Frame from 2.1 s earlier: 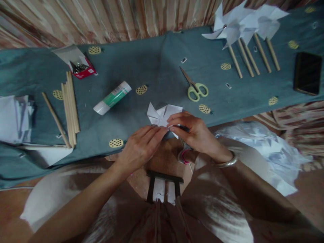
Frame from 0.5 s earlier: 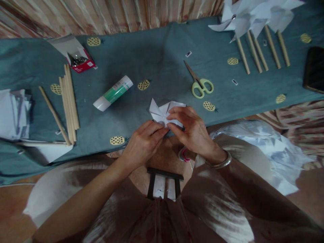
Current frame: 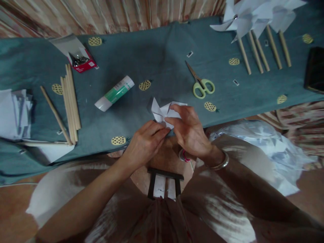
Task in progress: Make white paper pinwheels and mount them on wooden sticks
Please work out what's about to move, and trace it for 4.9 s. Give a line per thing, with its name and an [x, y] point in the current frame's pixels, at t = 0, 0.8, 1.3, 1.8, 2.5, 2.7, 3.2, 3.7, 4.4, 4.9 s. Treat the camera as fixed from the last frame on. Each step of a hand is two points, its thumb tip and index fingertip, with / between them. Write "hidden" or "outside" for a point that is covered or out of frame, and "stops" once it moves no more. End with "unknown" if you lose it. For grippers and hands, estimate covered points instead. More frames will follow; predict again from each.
left hand: [165, 136]/[170, 131] [164, 133]/[169, 129] [161, 128]/[162, 122] [165, 132]/[167, 130] [165, 136]/[167, 133] [167, 136]/[171, 129] [167, 135]/[172, 130] [167, 133]/[173, 129] stops
right hand: [173, 125]/[164, 124] [185, 113]/[178, 101] [181, 115]/[180, 104] [184, 116]/[181, 110] [176, 127]/[175, 128] [176, 125]/[174, 127] [175, 122]/[173, 125] [178, 121]/[174, 123] [177, 123]/[171, 124] [177, 123]/[169, 122]

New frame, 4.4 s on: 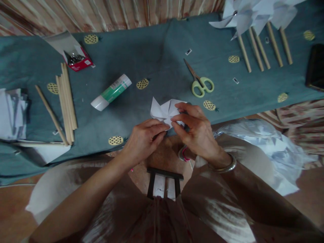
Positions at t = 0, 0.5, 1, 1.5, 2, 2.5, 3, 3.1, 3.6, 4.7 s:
right hand: [175, 122]/[169, 123] [176, 122]/[167, 121] [178, 122]/[168, 121] [176, 124]/[167, 123] [175, 125]/[166, 122] [177, 123]/[167, 121] [173, 123]/[164, 120] [174, 123]/[164, 120] [174, 122]/[164, 119] [179, 122]/[164, 114]

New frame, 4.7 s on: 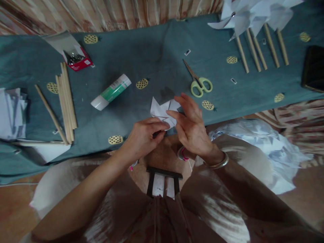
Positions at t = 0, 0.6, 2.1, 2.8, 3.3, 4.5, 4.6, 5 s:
white paper pinwheel: [166, 115] [165, 114] [175, 114] [175, 114] [175, 114] [174, 114] [174, 114] [170, 115]
left hand: [163, 130]/[171, 131] [162, 130]/[167, 132] [168, 117]/[172, 113] [167, 116]/[170, 106] [166, 116]/[169, 105] [167, 115]/[169, 103] [167, 114]/[167, 102] [157, 111]/[156, 99]
right hand: [178, 122]/[163, 114] [174, 122]/[162, 119] [187, 122]/[177, 123] [188, 122]/[177, 124] [188, 122]/[177, 124] [181, 126]/[172, 119] [180, 126]/[172, 118] [177, 120]/[172, 118]

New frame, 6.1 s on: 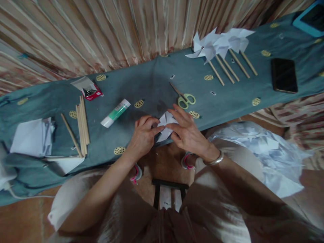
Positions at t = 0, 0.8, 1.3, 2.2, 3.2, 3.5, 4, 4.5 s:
white paper pinwheel: [165, 126] [165, 126] [163, 126] [152, 125] [150, 122] [149, 123] [148, 123] [143, 120]
left hand: [155, 129]/[166, 128] [153, 130]/[165, 127] [150, 130]/[151, 126] [154, 126]/[152, 120] [149, 124]/[145, 113] [149, 126]/[143, 115] [148, 126]/[142, 113] [143, 123]/[139, 115]
right hand: [173, 132]/[165, 129] [171, 131]/[163, 130] [171, 128]/[164, 130] [152, 142]/[150, 128] [157, 123]/[162, 106] [148, 124]/[155, 108] [145, 123]/[151, 109] [143, 120]/[148, 108]

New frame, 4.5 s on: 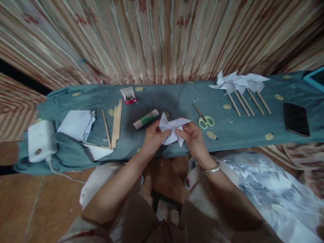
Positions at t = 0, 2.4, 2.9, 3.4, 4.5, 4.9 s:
white paper pinwheel: [173, 129] [133, 102] [131, 103] [129, 102] [152, 109] [154, 113]
left hand: [175, 131]/[170, 124] [133, 103]/[130, 97] [131, 103]/[129, 99] [129, 102]/[125, 98] [154, 109]/[149, 106] [155, 113]/[150, 108]

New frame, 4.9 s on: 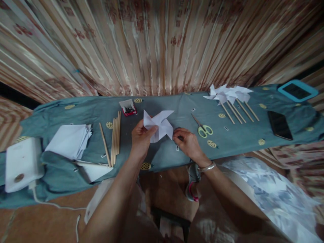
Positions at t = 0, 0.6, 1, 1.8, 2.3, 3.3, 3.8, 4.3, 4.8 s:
white paper pinwheel: [158, 126] [166, 130] [174, 136] [175, 138] [175, 138] [175, 138] [171, 135] [172, 136] [175, 138]
left hand: [160, 126]/[154, 121] [167, 132]/[162, 125] [176, 137]/[170, 130] [177, 139]/[172, 129] [177, 140]/[173, 131] [178, 140]/[172, 131] [171, 136]/[166, 128] [174, 136]/[170, 130] [177, 139]/[172, 130]
right hand: [174, 137]/[173, 139] [185, 134]/[184, 135] [179, 142]/[177, 143] [178, 143]/[177, 143] [178, 143]/[177, 144] [178, 143]/[178, 143] [190, 138]/[188, 139] [182, 148]/[179, 145] [180, 143]/[178, 144]

